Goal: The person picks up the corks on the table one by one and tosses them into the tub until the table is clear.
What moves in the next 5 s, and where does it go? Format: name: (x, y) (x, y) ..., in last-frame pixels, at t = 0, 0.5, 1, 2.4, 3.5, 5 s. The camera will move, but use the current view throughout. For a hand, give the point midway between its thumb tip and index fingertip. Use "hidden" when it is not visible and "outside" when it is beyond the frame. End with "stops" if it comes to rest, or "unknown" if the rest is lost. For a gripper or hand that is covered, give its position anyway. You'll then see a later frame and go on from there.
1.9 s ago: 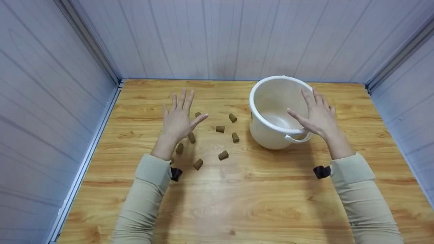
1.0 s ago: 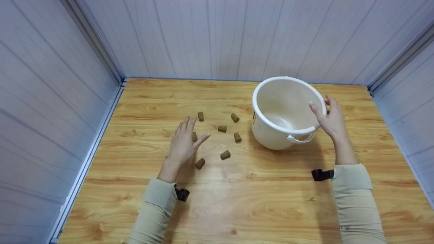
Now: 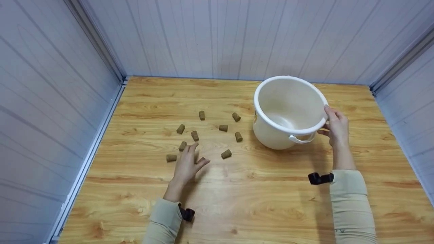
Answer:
brown cork: (201, 161) (201, 161) (201, 161) (202, 162) (205, 153) (242, 127)
left hand: (201, 150) (201, 156) (200, 161) (198, 162) (203, 153) (240, 127)

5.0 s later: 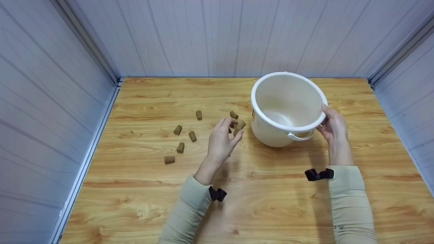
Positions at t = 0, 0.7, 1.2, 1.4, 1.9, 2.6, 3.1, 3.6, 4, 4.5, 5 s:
brown cork: (240, 126) (259, 107) (270, 99) (273, 99) (279, 109) (288, 123) stops
left hand: (238, 126) (257, 107) (267, 99) (270, 100) (275, 100) (271, 100) (263, 101) (249, 107) (236, 115) (215, 122) (194, 128)

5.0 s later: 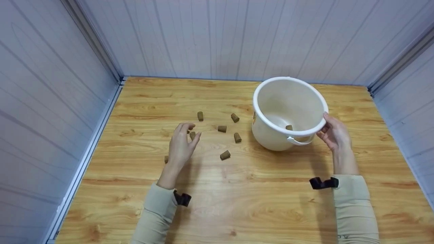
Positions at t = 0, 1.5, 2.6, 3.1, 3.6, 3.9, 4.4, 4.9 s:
left hand: (196, 128) (172, 149) (166, 157) stops

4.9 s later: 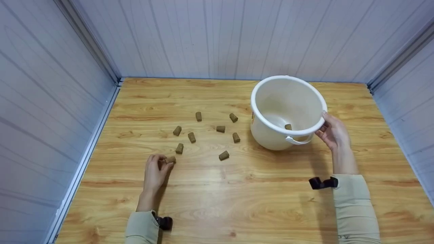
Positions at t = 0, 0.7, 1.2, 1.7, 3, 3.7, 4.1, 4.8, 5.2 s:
brown cork: (170, 160) (178, 156) (184, 152) (191, 145) (217, 134) (229, 126) (238, 121) (259, 113) (270, 109)
left hand: (166, 159) (175, 157) (181, 152) (188, 145) (215, 134) (226, 126) (236, 121) (255, 113) (266, 110)

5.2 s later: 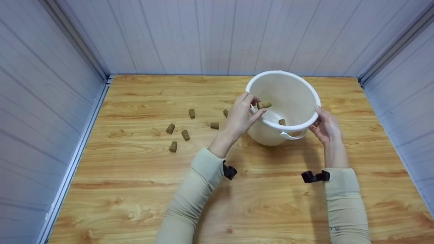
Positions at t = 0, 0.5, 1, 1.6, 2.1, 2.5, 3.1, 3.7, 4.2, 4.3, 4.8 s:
brown cork: (264, 105) (275, 105) (278, 104) hidden hidden hidden hidden hidden hidden hidden hidden
left hand: (261, 106) (272, 105) (275, 104) (275, 102) (269, 105) (259, 106) (246, 111) (235, 118) (229, 126) (228, 127) (223, 135)

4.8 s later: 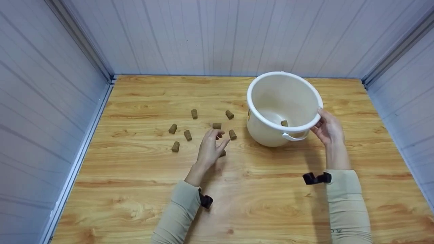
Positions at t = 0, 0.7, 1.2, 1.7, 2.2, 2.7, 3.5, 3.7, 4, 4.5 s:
left hand: (225, 135) (221, 144) (220, 148) (220, 150) (219, 151) (219, 153) (220, 152) (221, 151) (222, 151) (224, 149)

